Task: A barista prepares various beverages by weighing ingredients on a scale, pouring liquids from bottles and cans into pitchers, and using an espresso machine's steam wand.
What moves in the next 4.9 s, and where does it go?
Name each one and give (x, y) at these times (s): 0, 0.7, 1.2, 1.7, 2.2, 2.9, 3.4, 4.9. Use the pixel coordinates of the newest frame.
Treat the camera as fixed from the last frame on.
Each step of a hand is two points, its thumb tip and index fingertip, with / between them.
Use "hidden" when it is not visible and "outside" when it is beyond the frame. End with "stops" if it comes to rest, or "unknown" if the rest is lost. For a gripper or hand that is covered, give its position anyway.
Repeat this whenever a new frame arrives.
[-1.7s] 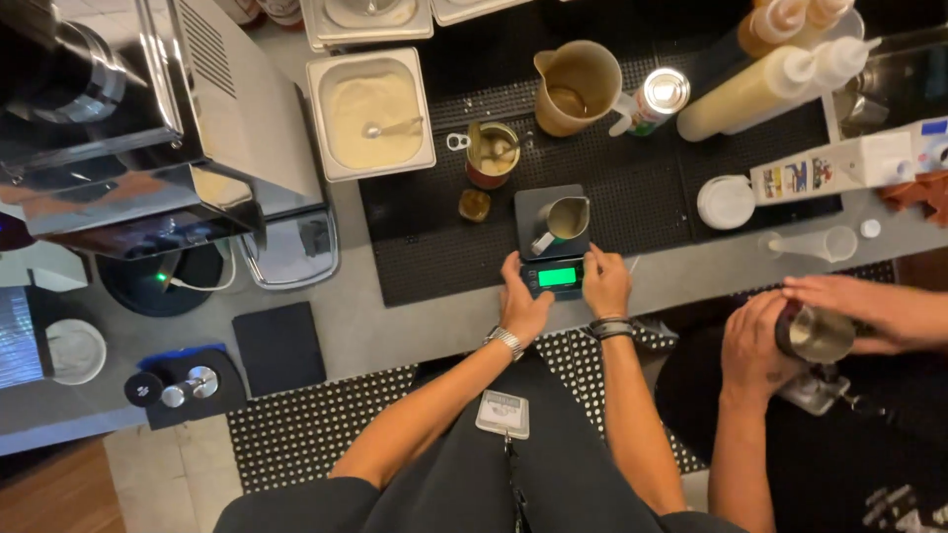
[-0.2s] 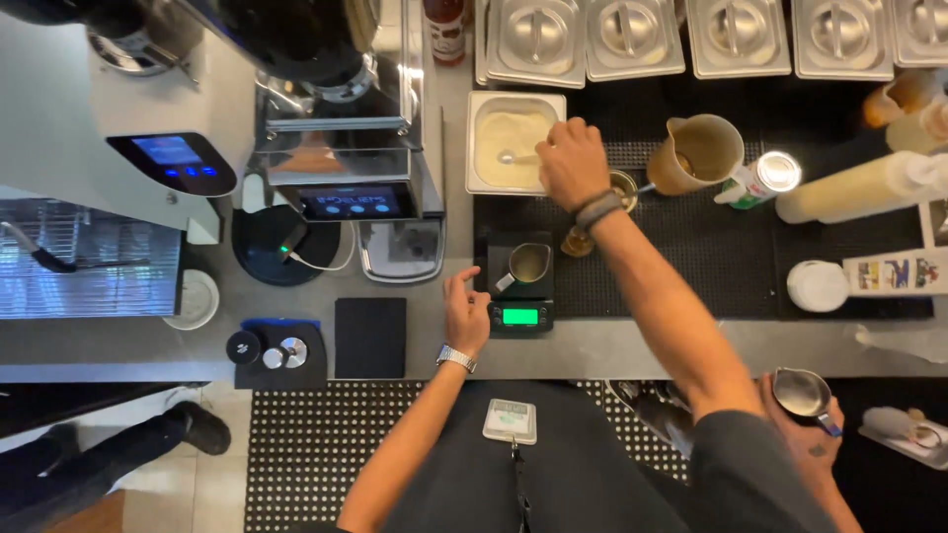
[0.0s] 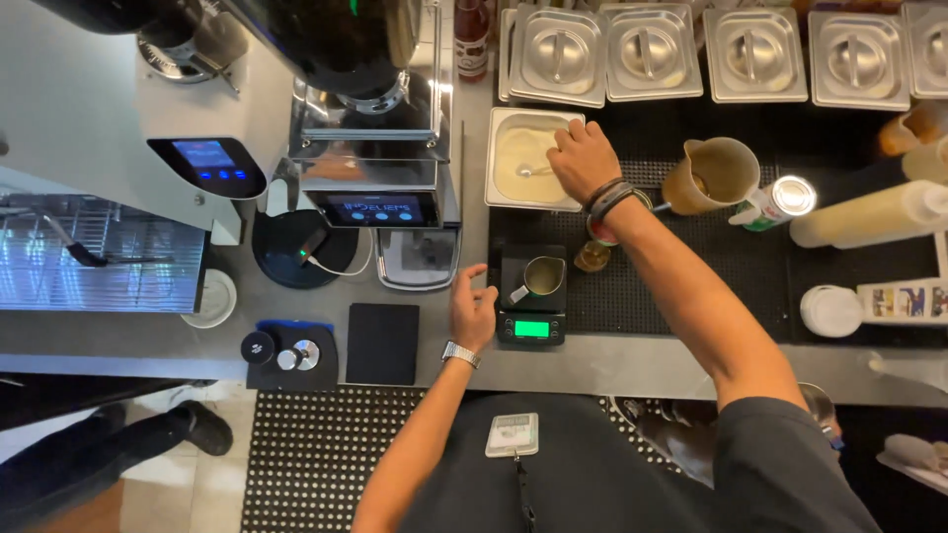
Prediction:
small steel pitcher with white-tagged handle: (542, 277) (543, 278) (518, 233) (534, 235) (537, 286) (531, 288) hidden hidden
clear plastic powder spoon: (535, 172) (536, 177) (553, 169) (540, 235) (540, 152) stops
small shot glass: (592, 258) (592, 258) (592, 258) (592, 258) (592, 258) (626, 263) (659, 269) (661, 252)
translucent plastic measuring jug of tea: (711, 176) (711, 176) (711, 176) (711, 176) (711, 176) (711, 176) (685, 176) (687, 179)
left hand: (490, 290)/(485, 271) (521, 291)/(519, 297) (503, 250)/(497, 266) (513, 247)/(506, 263) (513, 293)/(506, 293) (600, 275)/(601, 263) (663, 288)/(676, 240) (672, 273)/(678, 231)
right hand: (555, 153)/(558, 157) (546, 166)/(543, 170) (582, 176)/(574, 169) (566, 249)/(548, 243) (671, 146)/(666, 131) (768, 178)/(782, 164) (734, 187)/(738, 178) (731, 192)/(739, 183)

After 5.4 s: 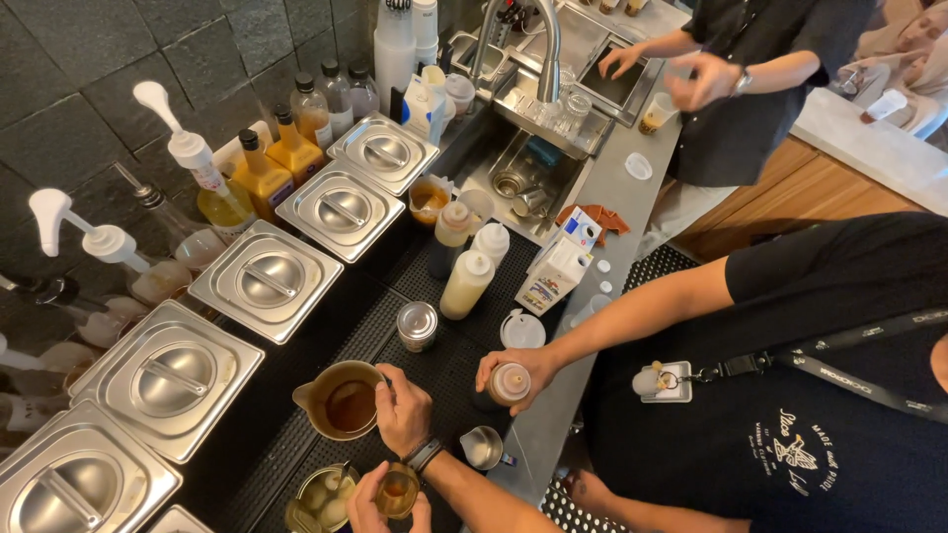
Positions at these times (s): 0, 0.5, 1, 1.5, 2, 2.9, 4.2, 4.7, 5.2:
small shot glass: (394, 492) (396, 491) (396, 493) (391, 497) (391, 501) outside outside outside outside
translucent plastic measuring jug of tea: (345, 400) (346, 399) (345, 399) (345, 399) (345, 398) (348, 398) outside outside outside
left hand: (419, 496)/(384, 464) (419, 499)/(385, 464) (418, 499)/(386, 465) (415, 499)/(379, 468) (415, 503)/(380, 471) (411, 530)/(368, 500) outside outside outside
right hand: (382, 384)/(378, 368) (383, 384)/(377, 366) (383, 383)/(378, 366) (382, 382)/(378, 366) (381, 384)/(378, 366) (397, 350)/(409, 315) (437, 477)/(427, 471) outside/(397, 512) outside

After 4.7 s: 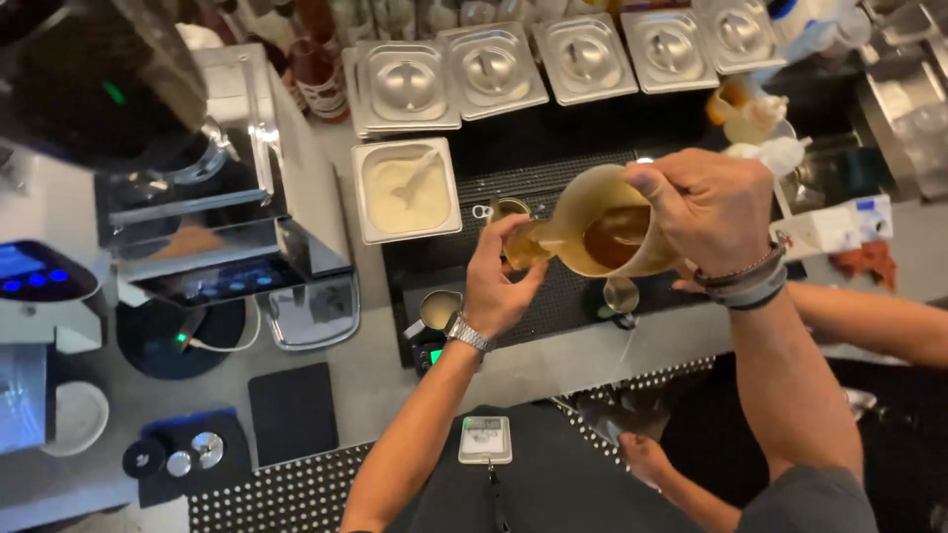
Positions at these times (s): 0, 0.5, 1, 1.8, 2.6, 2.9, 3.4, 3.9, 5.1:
small steel pitcher with white-tagged handle: (440, 311) (440, 311) (440, 311) (440, 311) (440, 311) (440, 311) (440, 311) (469, 313) outside
small shot glass: (523, 246) (513, 259) (513, 265) (512, 268) (511, 258) (464, 280) (437, 308) (459, 304) hidden
translucent plastic measuring jug of tea: (610, 222) (594, 236) (593, 241) (595, 246) (600, 242) (590, 197) (572, 190) (572, 190) hidden
left hand: (544, 262)/(524, 215) (534, 277)/(515, 233) (534, 281)/(510, 243) (528, 289)/(510, 251) (526, 280)/(503, 244) (479, 300)/(456, 259) (416, 319)/(430, 288) (432, 309)/(466, 294) outside
right hand: (630, 167)/(635, 178) (575, 185)/(587, 182) (564, 197)/(587, 192) (558, 204)/(577, 194) (654, 202)/(640, 197) (647, 191)/(638, 192) (466, 328)/(486, 278) (445, 326)/(470, 289) outside

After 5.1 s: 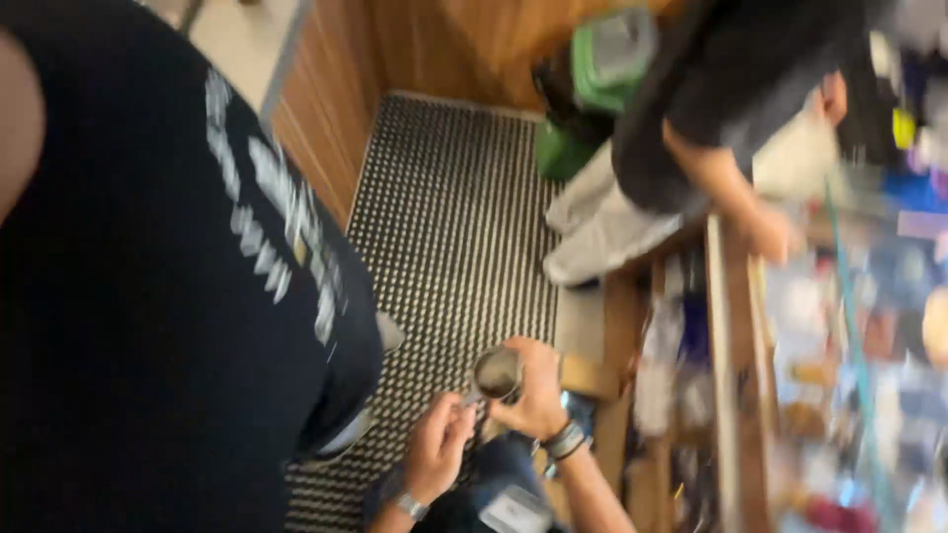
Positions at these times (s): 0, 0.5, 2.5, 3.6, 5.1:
small steel pitcher with white-tagged handle: (498, 373) (625, 207) outside outside outside
left hand: (463, 403)/(469, 401) (597, 241)/(594, 266) outside outside outside
right hand: (481, 397)/(506, 340) (715, 167)/(708, 173) unknown

